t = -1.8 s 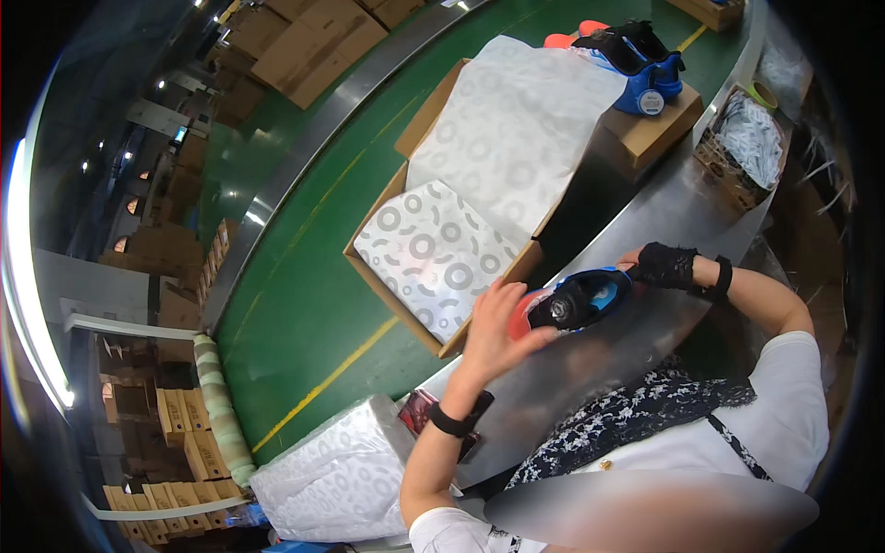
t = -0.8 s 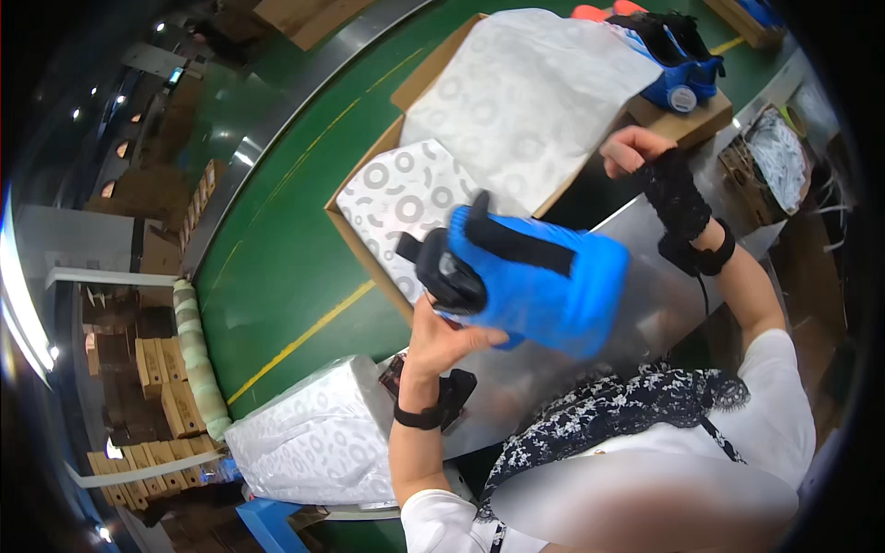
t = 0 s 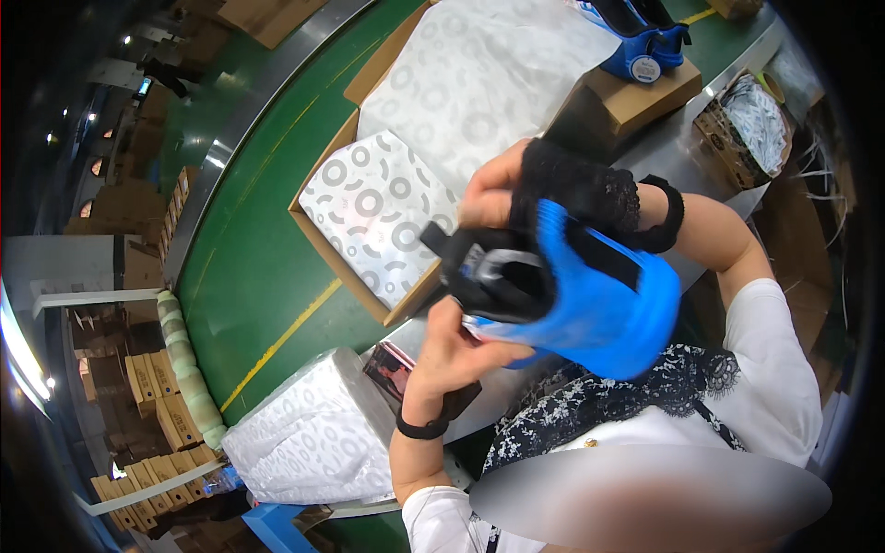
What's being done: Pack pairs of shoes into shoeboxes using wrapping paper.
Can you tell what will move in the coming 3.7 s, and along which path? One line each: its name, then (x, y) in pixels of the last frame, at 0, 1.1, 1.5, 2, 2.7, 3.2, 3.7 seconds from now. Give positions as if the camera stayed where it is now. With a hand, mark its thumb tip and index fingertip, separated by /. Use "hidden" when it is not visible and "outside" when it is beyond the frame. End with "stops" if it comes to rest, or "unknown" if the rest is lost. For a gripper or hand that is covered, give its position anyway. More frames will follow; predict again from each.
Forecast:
brown 361 kids shoebox: (394, 210) (375, 212) (382, 205) (425, 185) (439, 205) (459, 201) (455, 195)
left hand: (530, 351)/(511, 297) (307, 292)/(328, 280) (354, 259)/(372, 257) (361, 232)/(382, 228) (385, 268)/(390, 263) (409, 276)/(419, 252) (419, 282)/(431, 260)
right hand: (469, 219)/(478, 234) (440, 237)/(399, 229) (450, 230)/(410, 225) (464, 217)/(428, 200) (481, 263)/(456, 248) (462, 296)/(444, 282) (471, 297)/(455, 289)

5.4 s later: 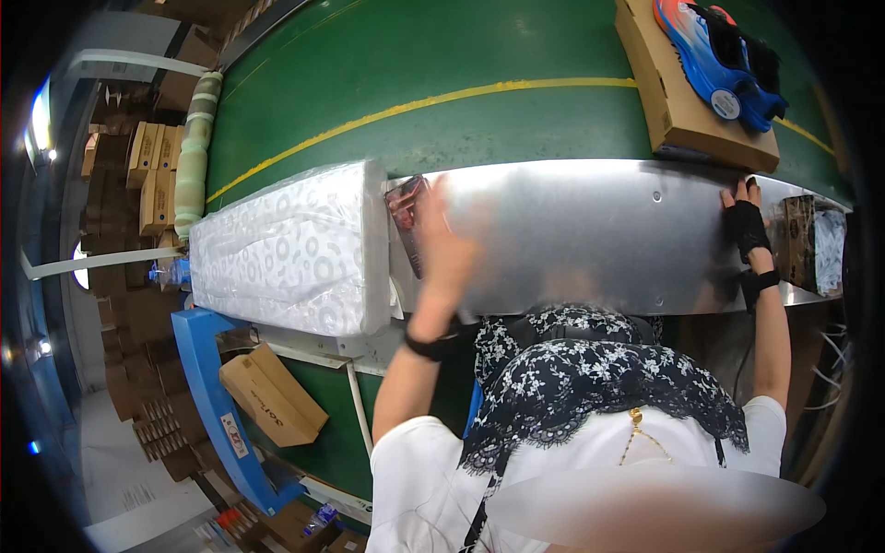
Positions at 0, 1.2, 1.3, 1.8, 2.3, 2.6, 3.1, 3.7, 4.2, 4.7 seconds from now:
left hand: (473, 207)/(449, 182) (609, 255)/(588, 181) unknown
right hand: (725, 195)/(741, 180) (731, 202)/(747, 183) (732, 200)/(749, 182) (728, 205)/(743, 189) (711, 200)/(730, 186) (708, 205)/(725, 190) (750, 103)/(761, 87) (728, 40)/(720, 24) (723, 21)/(715, 12) (669, 19)/outside

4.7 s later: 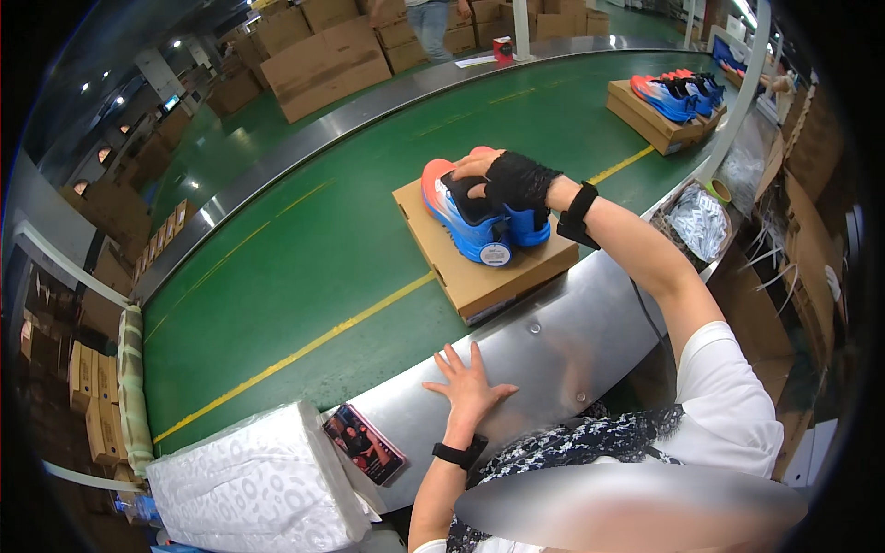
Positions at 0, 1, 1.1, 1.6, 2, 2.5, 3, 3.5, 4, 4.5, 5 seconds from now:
blue and orange sneaker with round tag: (465, 216) (465, 216) (465, 216) (465, 216) (442, 228) (489, 335) (525, 401) (528, 408) stops
blue and orange sneaker: (521, 214) (521, 214) (521, 214) (493, 218) (492, 219) (481, 268) (503, 352) (514, 358) stops
brown 361 kids shoebox: (484, 259) (484, 259) (484, 259) (484, 259) (484, 259) (484, 259) (446, 262) (465, 235) (480, 224) (473, 232) (462, 228)
left hand: (513, 391)/(470, 347) (514, 392)/(470, 347) (514, 392)/(471, 347) (510, 391)/(468, 345) (516, 388)/(475, 342) (397, 361)/(384, 357) (431, 294)/(400, 285) (447, 253)/(440, 253) (436, 251)/(443, 251) (420, 264)/(424, 263) (412, 259)/(428, 273)
right hand: (474, 189)/(458, 174) (469, 181)/(457, 179) (471, 180)/(459, 179) (480, 202)/(481, 180) (474, 219)/(470, 196) (548, 299)/(507, 290) (572, 367)/(536, 369) (520, 302)/(488, 247) (505, 295)/(488, 235) (490, 298)/(473, 245) (491, 292)/(482, 240)

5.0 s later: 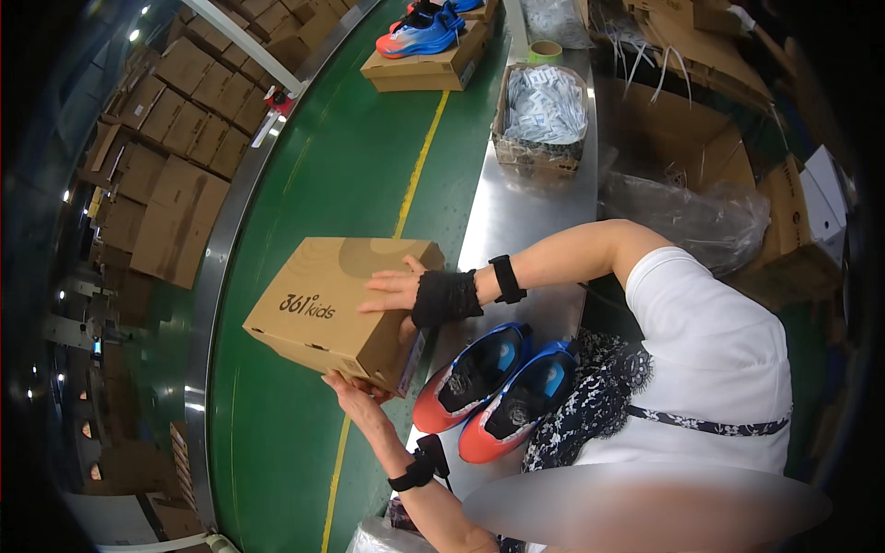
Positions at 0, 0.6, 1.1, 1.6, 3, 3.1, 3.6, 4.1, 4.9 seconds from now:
brown 361 kids shoebox: (346, 307) (370, 295) (307, 412) stops
white patterned wrapping paper sheet: hidden hidden hidden outside (289, 440) (293, 437) (336, 313) (358, 304) (355, 259)
small white desiccant packet: hidden hidden hidden (421, 113) (386, 381) (384, 403) hidden hidden hidden
left hand: (326, 376)/(352, 365) (370, 397)/(359, 385) (357, 454)/(350, 448) outside (217, 406)/(231, 395) (229, 373)/(235, 358) (350, 398)/(315, 394) (336, 456)/(323, 472) (361, 377)/(363, 374)
right hand: (408, 342)/(362, 311) (481, 113)/(476, 109) (505, 128)/(498, 126) (434, 116)/(421, 101) (353, 435)/(276, 406) (321, 376)/(296, 330) (389, 74)/(404, 49) (416, 58)/(445, 37) (524, 380)/(519, 366)

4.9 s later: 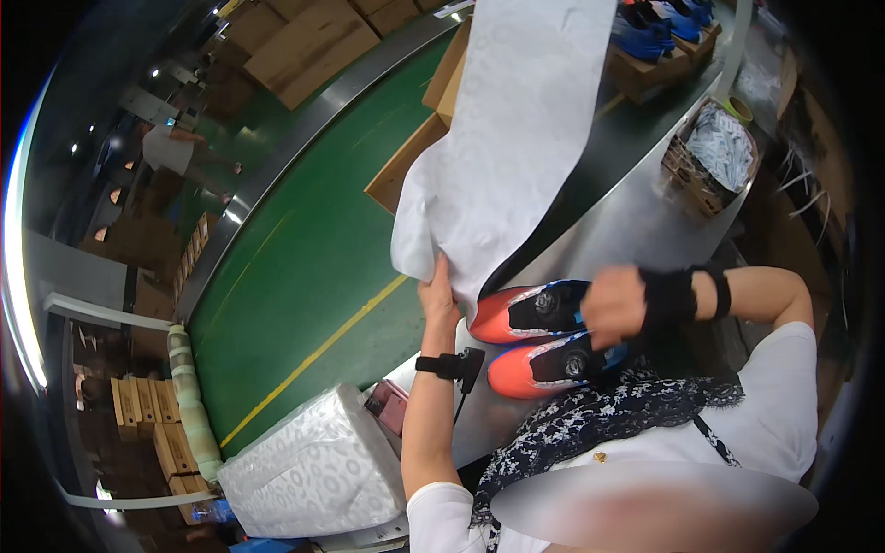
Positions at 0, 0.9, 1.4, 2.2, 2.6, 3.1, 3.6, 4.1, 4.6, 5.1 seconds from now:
blue and orange sneaker with round tag: (556, 366) (442, 152) (459, 263) hidden hidden hidden hidden hidden hidden hidden
blue and orange sneaker: (532, 312) (532, 312) (532, 312) (532, 312) (557, 314) (407, 221) (434, 221) (419, 224) hidden hidden
brown 361 kids shoebox: (422, 145) (422, 145) (422, 145) (422, 145) (422, 145) (422, 145) (436, 216) (406, 232) (401, 236) (419, 243)
white patterned wrapping paper sheet: (505, 152) (471, 193) (466, 166) (458, 175) (459, 174) (459, 174) (459, 174) (398, 170) hidden hidden
left hand: (443, 254)/(440, 254) (360, 281)/(369, 286) (335, 206)/(351, 197) (491, 243)/(473, 226) (555, 353)/(540, 299) (407, 238)/(428, 229) (440, 224)/(458, 244) (475, 175)/(467, 182) (380, 318)/(392, 313) (407, 299)/(421, 297)
right hand: (599, 342)/(605, 326) (480, 175)/(483, 175) (449, 275)/(450, 255) (543, 201)/(524, 161) (532, 184)/(519, 149) (573, 192)/(569, 173) (517, 197)/(521, 189) (516, 247)/(505, 213) (505, 234)/(471, 222) (518, 248)/(486, 242)

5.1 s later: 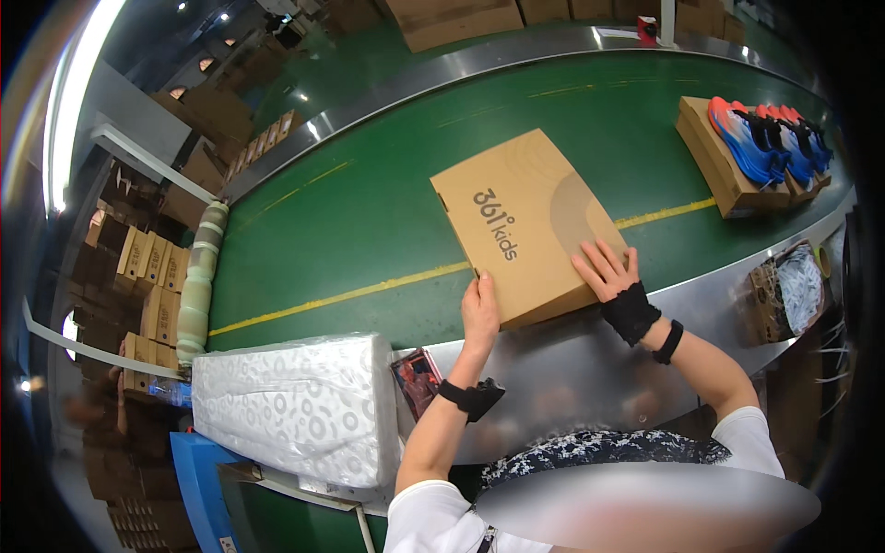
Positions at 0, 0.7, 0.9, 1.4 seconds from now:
brown 361 kids shoebox: (528, 228) (558, 217) (571, 216) (563, 221)
left hand: (482, 273)/(490, 278) (520, 257)/(522, 266) (524, 258)/(525, 262) (511, 259)/(513, 258)
right hand: (600, 275)/(578, 257) (570, 312)/(559, 264) (562, 314)/(557, 269) (568, 295)/(570, 251)

